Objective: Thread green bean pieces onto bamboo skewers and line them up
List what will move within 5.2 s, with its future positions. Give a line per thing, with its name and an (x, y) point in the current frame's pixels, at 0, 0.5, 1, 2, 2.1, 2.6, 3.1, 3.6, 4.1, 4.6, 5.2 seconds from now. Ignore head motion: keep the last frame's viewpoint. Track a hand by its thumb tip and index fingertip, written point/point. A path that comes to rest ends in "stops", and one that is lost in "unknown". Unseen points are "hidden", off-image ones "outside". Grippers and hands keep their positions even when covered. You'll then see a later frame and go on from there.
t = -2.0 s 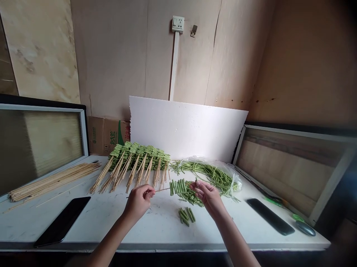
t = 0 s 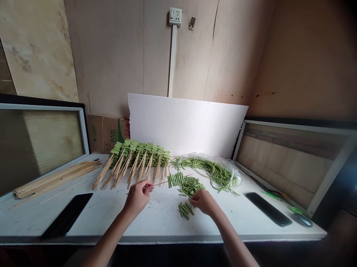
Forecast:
green bean piece: (191, 202) (197, 177) (197, 177) (192, 180) (188, 182) (183, 175) hidden hidden hidden hidden hidden
green bean piece: hidden (190, 208) (190, 208) (190, 208) (190, 208) (190, 208) (196, 193) (201, 175) (197, 176) (196, 178) (189, 182)
right hand: (189, 203)/(192, 204) (199, 177)/(195, 177) (199, 176)/(194, 176) (192, 179)/(190, 179) (190, 180)/(188, 181) (189, 206)/(191, 207) (192, 190)/(192, 193) (203, 175)/(199, 175) (200, 176)/(195, 177) (198, 177)/(194, 178) (191, 181)/(189, 182)

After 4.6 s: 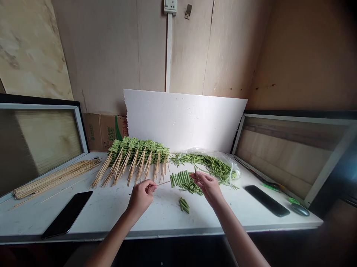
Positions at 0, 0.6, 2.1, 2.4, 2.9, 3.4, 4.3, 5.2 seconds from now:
green bean piece: (195, 173) (189, 177) hidden hidden hidden hidden hidden hidden
green bean piece: hidden hidden (196, 176) (196, 175) (196, 175) (195, 175) (185, 170) hidden
green bean piece: hidden hidden (186, 194) (186, 194) (186, 194) (186, 194) (185, 194) (196, 173)
right hand: (197, 172)/(194, 173) (190, 176)/(188, 177) (198, 174)/(195, 174) (198, 173)/(194, 173) (198, 174)/(195, 173) (197, 173)/(195, 173) (184, 192)/(185, 192) (198, 172)/(195, 173)

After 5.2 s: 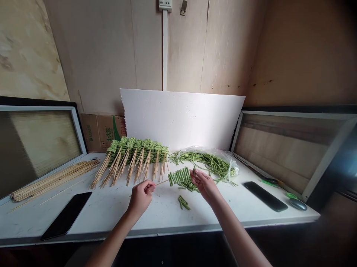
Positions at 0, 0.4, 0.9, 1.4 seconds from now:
green bean piece: (194, 171) (193, 172) (191, 174) (186, 171)

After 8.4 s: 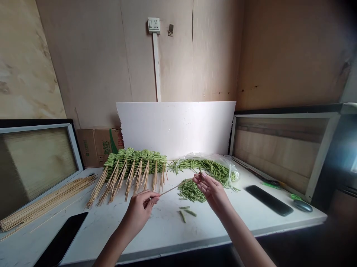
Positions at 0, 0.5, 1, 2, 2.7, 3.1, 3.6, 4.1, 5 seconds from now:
thin bamboo skewer: (168, 191) (169, 191) (169, 188) (170, 191) (170, 191) (172, 193) (175, 198) (168, 192) (170, 195)
green bean piece: (201, 174) (200, 175) (201, 173) (202, 175) (205, 175) (197, 178) (189, 186) (179, 179) hidden
green bean piece: (191, 213) (191, 213) (191, 213) (191, 213) (191, 213) (191, 213) (191, 213) (191, 213) (202, 175)
left hand: (159, 196)/(161, 200) (157, 197)/(160, 199) (157, 195)/(159, 195) (152, 197)/(159, 198) (157, 196)/(160, 198) (153, 202)/(162, 203) (164, 202)/(167, 214) (161, 196)/(161, 207) (159, 198)/(161, 207)
right hand: (202, 174)/(199, 174) (202, 175)/(199, 176) (203, 174)/(200, 173) (202, 177)/(200, 176) (206, 173)/(204, 175) (197, 181)/(196, 183) (187, 187)/(187, 190) (189, 184)/(187, 179) (205, 175)/(201, 176)

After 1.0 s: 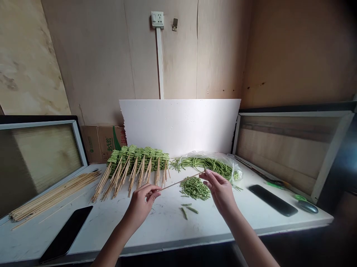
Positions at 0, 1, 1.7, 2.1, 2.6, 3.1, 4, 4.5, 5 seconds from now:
thin bamboo skewer: (172, 185) (173, 188) (173, 188) (174, 190) (178, 195) (171, 189) (173, 192) stops
green bean piece: (205, 171) (205, 173) (208, 173) (201, 176) (192, 184) (182, 177) hidden hidden hidden
green bean piece: (192, 210) (192, 210) (192, 210) (192, 210) (192, 210) (192, 210) (205, 173) stops
left hand: (160, 191)/(162, 191) (155, 193)/(162, 195) (160, 193)/(163, 194) (156, 198)/(165, 199) (167, 199)/(169, 211) (164, 192)/(164, 204) (162, 195)/(164, 203) stops
right hand: (207, 172)/(204, 171) (205, 175)/(203, 174) (210, 171)/(208, 173) (201, 178)/(199, 181) (190, 185)/(190, 187) (192, 182)/(190, 176) (208, 173)/(205, 174) (208, 173)/(205, 173) (206, 175)/(204, 176)

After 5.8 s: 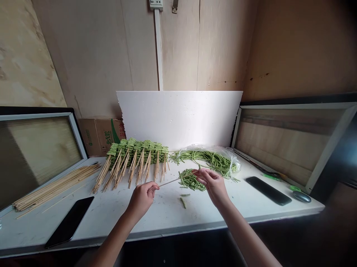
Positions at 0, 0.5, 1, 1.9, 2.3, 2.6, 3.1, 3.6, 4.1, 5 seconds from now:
green bean piece: (199, 169) (186, 177) (180, 173) hidden hidden hidden hidden hidden hidden hidden
green bean piece: (185, 195) (185, 195) (186, 193) (201, 170) (200, 170) (199, 169) (201, 170) (199, 170) (198, 170) (184, 179)
right hand: (201, 169)/(198, 169) (189, 175)/(185, 175) (186, 192)/(185, 193) (203, 168)/(200, 170) (202, 169)/(198, 171) (201, 168)/(198, 170) (202, 169)/(199, 170) (200, 170)/(197, 172) (199, 170)/(197, 170) (187, 179)/(185, 181)

